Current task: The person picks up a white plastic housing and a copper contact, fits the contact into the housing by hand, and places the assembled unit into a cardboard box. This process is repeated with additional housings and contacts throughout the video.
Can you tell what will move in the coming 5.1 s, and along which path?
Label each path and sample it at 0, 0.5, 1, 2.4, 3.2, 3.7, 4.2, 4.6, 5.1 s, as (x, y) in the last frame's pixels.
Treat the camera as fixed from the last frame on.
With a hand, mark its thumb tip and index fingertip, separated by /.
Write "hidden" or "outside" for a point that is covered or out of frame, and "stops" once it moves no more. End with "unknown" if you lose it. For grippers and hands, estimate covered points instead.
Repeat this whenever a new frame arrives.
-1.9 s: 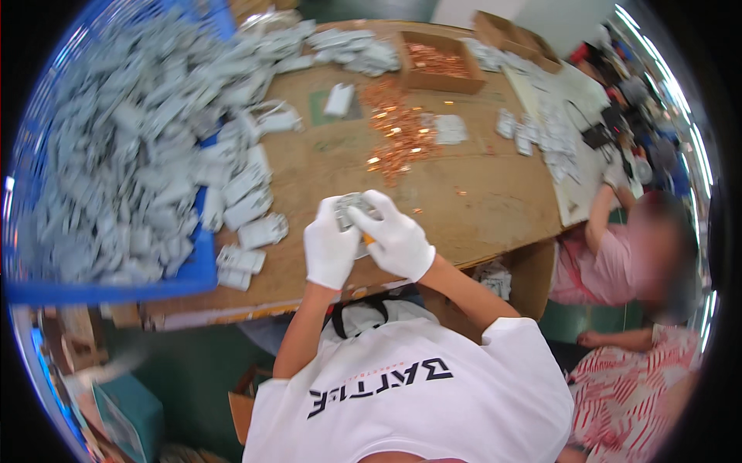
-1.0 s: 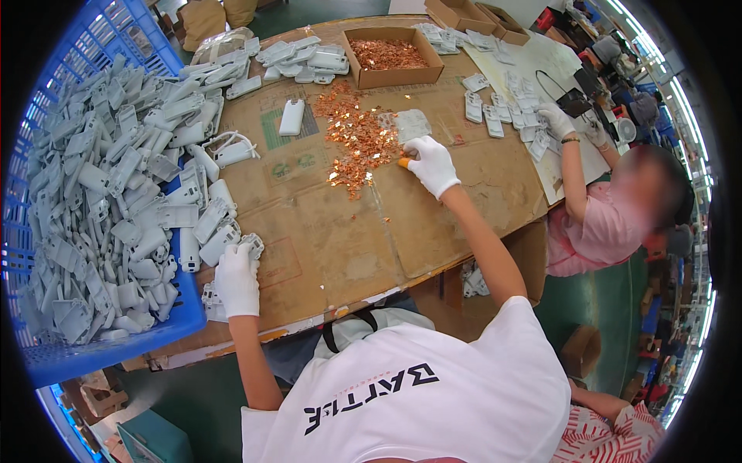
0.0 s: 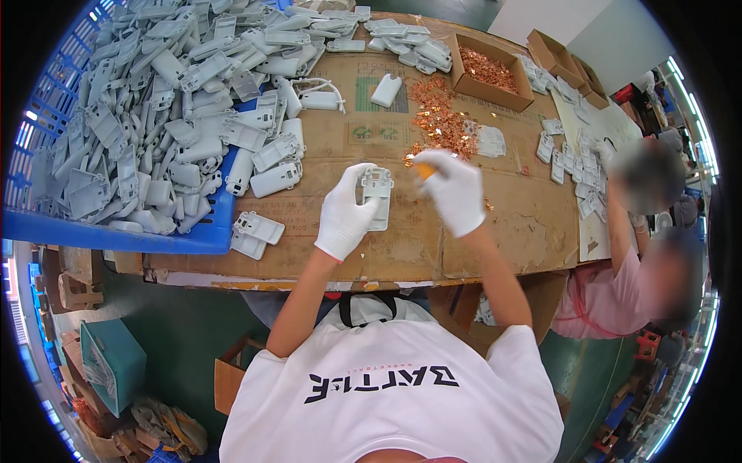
white plastic housing: (377, 197) (363, 208) (378, 241) (375, 309) (386, 288) (549, 154) hidden hidden hidden
white plastic housing: (260, 227) (260, 227) (260, 227) (260, 227) (260, 227) (273, 224) (335, 223) (346, 216) (348, 220)
small copper contact: (412, 163) (364, 190) hidden hidden hidden hidden hidden hidden hidden
left hand: (373, 196)/(369, 168) (365, 205)/(359, 186) (378, 242)/(373, 225) (372, 306)/(372, 299) (364, 298)/(360, 270) (288, 248)/(280, 225) (339, 231)/(336, 227) (340, 220)/(340, 195) (348, 219)/(330, 196)
right hand: (427, 173)/(422, 159) (374, 195)/(372, 183) (384, 234)/(381, 220) (384, 323)/(379, 290) (403, 287)/(400, 275) (533, 162)/(539, 152) (437, 182)/(438, 178) (442, 175)/(441, 169) (437, 183)/(438, 177)

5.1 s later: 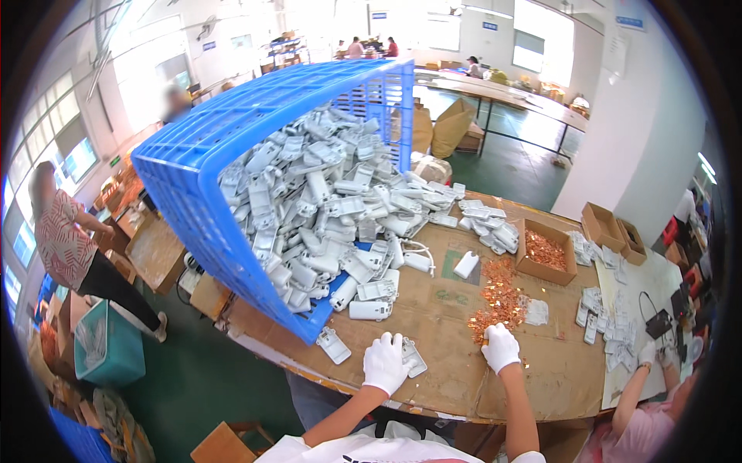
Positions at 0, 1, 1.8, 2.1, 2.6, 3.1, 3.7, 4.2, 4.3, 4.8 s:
white plastic housing: (410, 358) (420, 364) (420, 371) (426, 368) (418, 421) (398, 436) (591, 304) hidden hidden hidden
white plastic housing: (334, 346) (334, 346) (334, 346) (334, 346) (334, 346) (334, 346) (330, 344) (345, 338) (353, 345) (394, 359)
small copper contact: hidden (493, 336) (421, 361) (430, 357) hidden hidden hidden hidden hidden hidden
small copper contact: hidden hidden hidden hidden hidden hidden hidden hidden (524, 328) (490, 331)
left hand: (409, 359)/(401, 338) (419, 363)/(417, 341) (423, 366)/(423, 351) (424, 369)/(429, 352) (416, 407)/(415, 399) (403, 424)/(395, 416) (346, 374)/(341, 352) (342, 356)/(338, 353) (363, 366)/(359, 362) (391, 356)/(388, 339)
right hand: (486, 345)/(487, 340) (495, 340)/(494, 334) (426, 366)/(424, 361) (434, 360)/(437, 351) (421, 411)/(420, 402) (401, 432)/(400, 418) (587, 324)/(591, 317) (534, 335)/(538, 333) (528, 333)/(531, 328) (534, 327)/(534, 317)

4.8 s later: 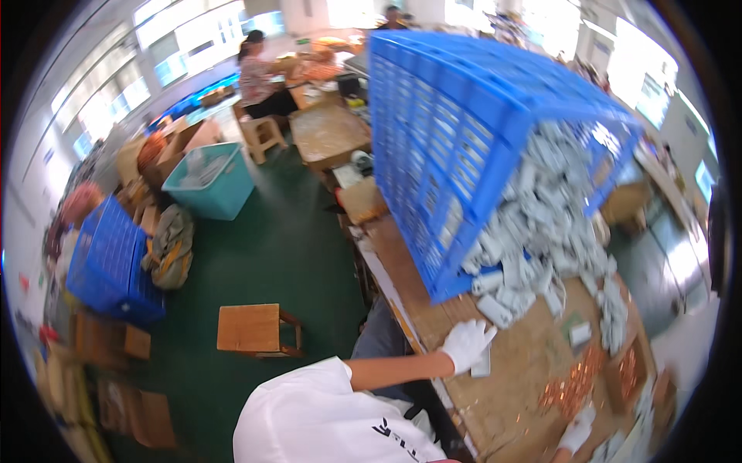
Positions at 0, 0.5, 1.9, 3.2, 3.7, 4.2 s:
white plastic housing: (480, 359) (494, 356) (432, 436) (428, 426) (433, 431) (437, 436)
small copper contact: (555, 390) (531, 363) (437, 430) hidden hidden hidden
left hand: (476, 354)/(486, 338) (495, 351)/(502, 338) (430, 432)/(442, 425) (433, 423)/(439, 417) (436, 438)/(450, 421) (444, 437)/(458, 422)
right hand: (576, 416)/(583, 406) (540, 378)/(543, 365) (437, 434)/(444, 425) (428, 440)/(457, 416) (434, 438)/(449, 423) (442, 437)/(450, 434)

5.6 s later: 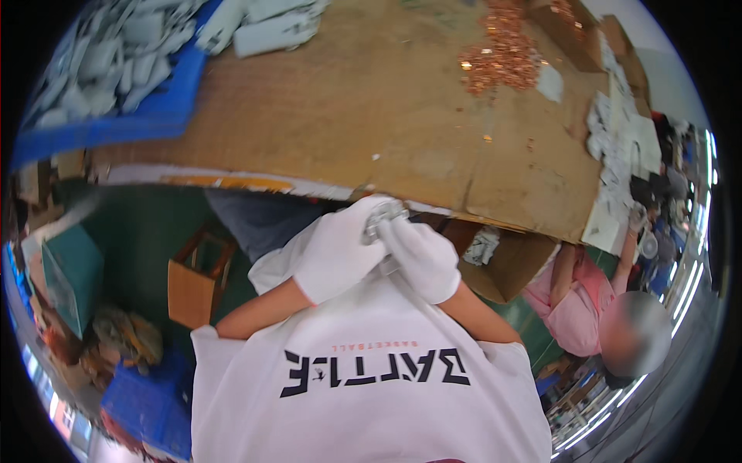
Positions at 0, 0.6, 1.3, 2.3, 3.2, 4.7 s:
white plastic housing: (385, 228) (370, 229) (381, 198) (590, 114) stops
white plastic housing: (276, 34) (276, 34) (276, 34) (277, 39) (303, 117) (360, 122)
small copper contact: hidden hidden hidden hidden (516, 135) (372, 101)
left hand: (390, 237)/(391, 203) (387, 243)/(384, 206) (405, 213)/(399, 170) (267, 60)/(262, 25) (325, 114)/(330, 78) (361, 128)/(361, 97)
right hand: (391, 254)/(380, 225) (387, 256)/(379, 226) (400, 233)/(402, 199) (549, 128)/(557, 121) (517, 140)/(523, 136) (390, 120)/(388, 103)

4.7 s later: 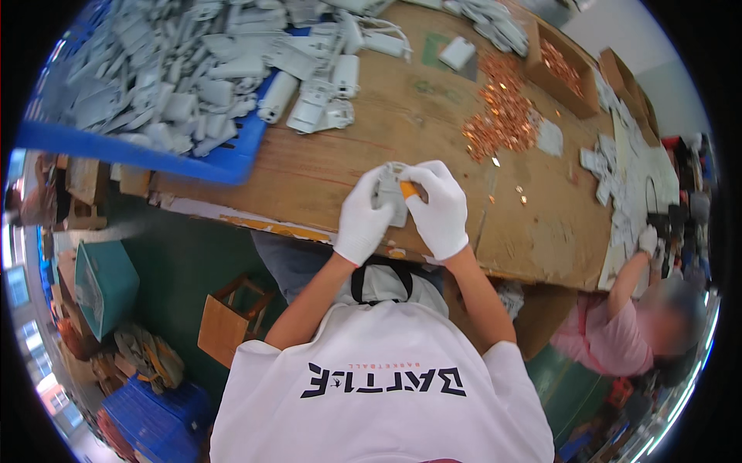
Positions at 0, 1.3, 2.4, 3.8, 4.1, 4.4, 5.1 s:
white plastic housing: (391, 194) (417, 271) (417, 282) (393, 279) (391, 286) (396, 290) (399, 276)
left hand: (392, 199)/(393, 174) (408, 263)/(411, 254) (408, 268)/(414, 259) (399, 287)/(409, 267) (390, 297)/(401, 277) (393, 292)/(402, 270) (403, 281)/(408, 244)
right hand: (413, 193)/(411, 179) (415, 270)/(408, 253) (412, 276)/(409, 259) (400, 289)/(395, 276) (396, 296)/(395, 289) (397, 292)/(398, 288) (408, 286)/(403, 265)

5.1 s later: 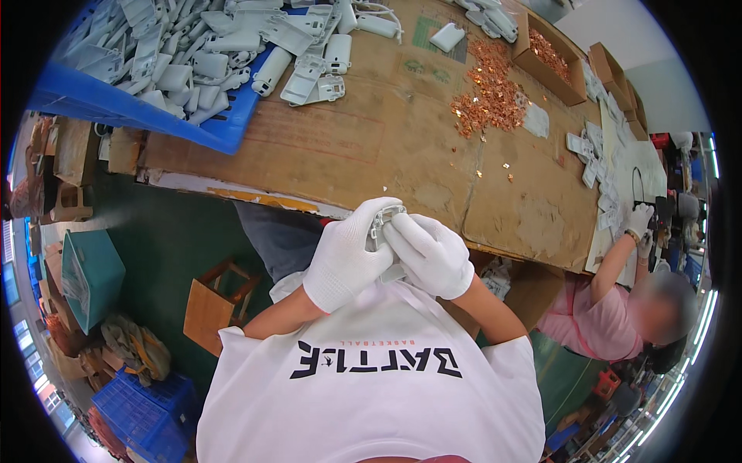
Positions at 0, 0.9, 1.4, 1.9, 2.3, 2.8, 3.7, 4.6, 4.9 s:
white plastic housing: (386, 235) (501, 133) (574, 118) stops
white plastic housing: (303, 79) (303, 79) (309, 63) (395, 170) (413, 184) (399, 243) (390, 260) (573, 146) (573, 146)
white plastic housing: (327, 89) (327, 89) (327, 89) (327, 89) (327, 89) (327, 89) (327, 89) (353, 126) (407, 188)
small copper contact: hidden hidden (479, 134) (475, 138) (411, 179) (399, 231) hidden hidden hidden
small copper contact: hidden hidden hidden hidden hidden hidden hidden (498, 167) (446, 177)
left hand: (391, 242)/(395, 204) (460, 138)/(448, 106) (306, 75)/(284, 54) (389, 177)/(393, 136) (405, 183)/(408, 154) (394, 239)/(396, 220) (388, 252)/(391, 245) (350, 131)/(342, 121) (398, 189)/(401, 152)
right hand: (395, 249)/(389, 225) (503, 136)/(509, 112) (491, 146)/(485, 135) (486, 148)/(483, 144) (418, 184)/(419, 176) (400, 237)/(402, 223) (396, 265)/(396, 248) (505, 172)/(500, 165) (461, 184)/(461, 171)

